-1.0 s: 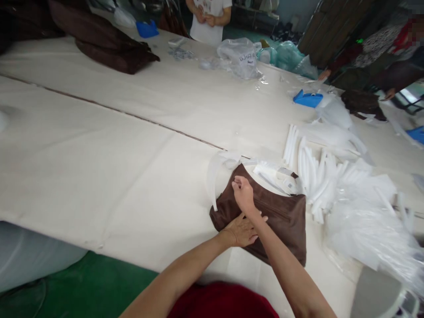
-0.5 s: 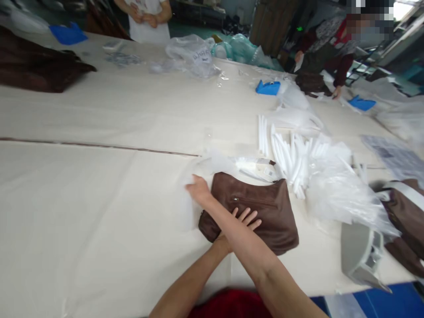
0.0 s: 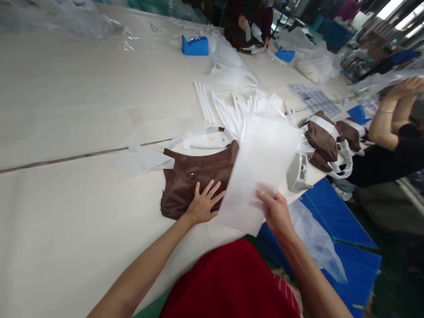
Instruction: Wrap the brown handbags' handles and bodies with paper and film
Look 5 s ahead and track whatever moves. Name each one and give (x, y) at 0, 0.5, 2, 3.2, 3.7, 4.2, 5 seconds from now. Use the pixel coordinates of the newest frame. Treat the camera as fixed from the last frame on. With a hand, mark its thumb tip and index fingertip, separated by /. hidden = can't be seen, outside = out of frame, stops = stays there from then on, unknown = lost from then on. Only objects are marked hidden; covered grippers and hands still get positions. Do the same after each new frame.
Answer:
brown handbag: (195, 181) (219, 188) (207, 179) (201, 173) (201, 173) (201, 173) (207, 176)
translucent white wrapping sheet: (257, 172) (270, 213) (224, 216) (190, 125) stops
white foam tubes: (206, 102) (206, 102) (206, 102) (206, 102) (203, 96) (252, 108) (227, 205)
right hand: (259, 193)/(256, 191) (254, 222)/(254, 219) (219, 218)/(214, 215) (212, 122)/(211, 121) (206, 110)/(204, 104) (257, 123)/(257, 125) (206, 209)/(210, 215)

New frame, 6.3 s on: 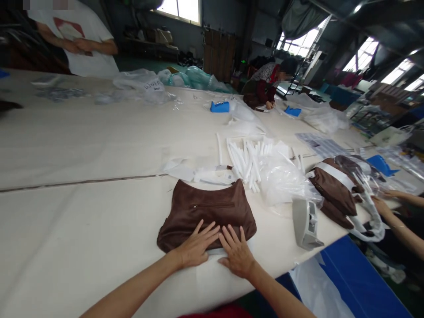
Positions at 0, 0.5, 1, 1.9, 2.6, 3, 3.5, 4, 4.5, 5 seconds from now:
translucent white wrapping sheet: (211, 269) (211, 269) (208, 180) (207, 169) (211, 217) (211, 213) (213, 215) stops
left hand: (206, 248)/(222, 234) (207, 244)/(221, 235) (204, 248)/(220, 237) (212, 254)/(220, 240) (212, 245)/(218, 234) (206, 240)/(213, 226) (205, 258)/(218, 232) (200, 257)/(217, 231) (198, 254)/(216, 231) (195, 256)/(214, 233)
right hand: (220, 259)/(217, 234) (227, 206)/(222, 204) (216, 188)/(217, 190) (211, 169)/(211, 170) (227, 230)/(212, 227) (225, 232)/(212, 227) (243, 286)/(229, 270) (244, 289)/(230, 269) (234, 279)/(226, 267) (229, 279)/(218, 280)

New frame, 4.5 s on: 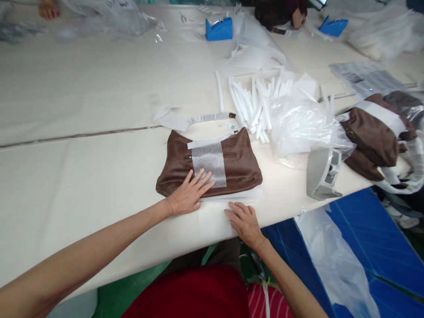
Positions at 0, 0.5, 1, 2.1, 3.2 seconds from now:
translucent white wrapping sheet: (209, 165) (209, 165) (206, 169) (208, 159) (213, 156)
left hand: (197, 200)/(214, 181) (194, 201)/(212, 183) (203, 207)/(212, 183) (216, 184)/(216, 169) (217, 183)/(218, 165)
right hand: (233, 220)/(226, 211) (227, 220)/(217, 221) (217, 181)/(219, 187) (219, 166)/(219, 178) (332, 173)/(329, 180)

